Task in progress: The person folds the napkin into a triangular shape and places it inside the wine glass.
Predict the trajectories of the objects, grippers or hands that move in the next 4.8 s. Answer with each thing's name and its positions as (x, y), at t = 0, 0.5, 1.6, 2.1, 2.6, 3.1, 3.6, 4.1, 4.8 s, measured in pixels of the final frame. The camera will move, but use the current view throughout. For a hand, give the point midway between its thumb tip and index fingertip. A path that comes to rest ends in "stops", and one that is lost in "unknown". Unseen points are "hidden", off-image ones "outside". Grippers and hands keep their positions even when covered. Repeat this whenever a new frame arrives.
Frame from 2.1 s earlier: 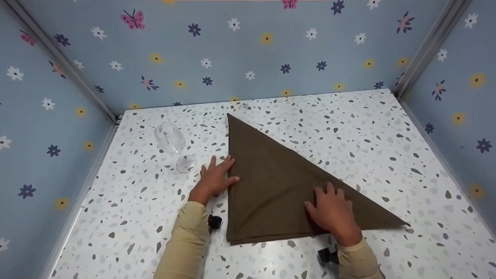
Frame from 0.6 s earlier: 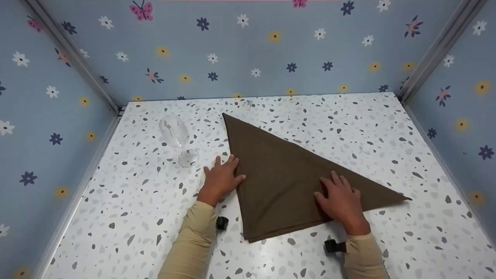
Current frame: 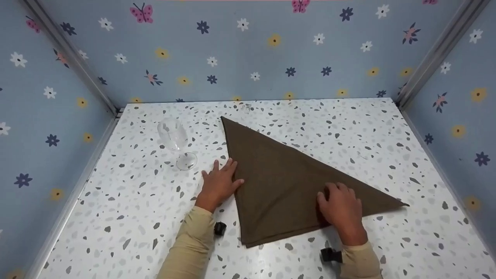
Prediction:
brown cloth napkin: (291, 188) (291, 187) (296, 181) (295, 181) (296, 180) (296, 178) (295, 176) stops
left hand: (234, 167) (235, 167) (238, 176) (239, 175) (244, 177) (245, 180) stops

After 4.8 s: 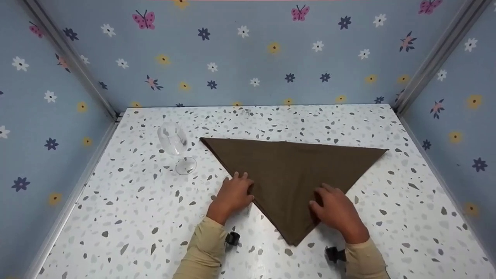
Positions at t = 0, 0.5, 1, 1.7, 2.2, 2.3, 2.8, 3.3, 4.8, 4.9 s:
left hand: (248, 184) (249, 185) (250, 185) (250, 185) (256, 189) stops
right hand: (309, 192) (309, 191) (306, 193) (305, 200) (303, 206) (303, 207) (305, 207) (306, 208) (303, 214) (303, 214)

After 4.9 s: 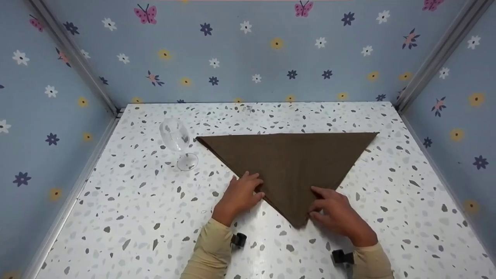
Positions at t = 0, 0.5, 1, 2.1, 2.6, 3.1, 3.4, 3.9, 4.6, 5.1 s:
left hand: (258, 183) (259, 183) (257, 181) (269, 187) (277, 193) (279, 199) (278, 202) (278, 198) (276, 192) (275, 191)
right hand: (305, 210) (306, 206) (307, 201) (307, 193) stops

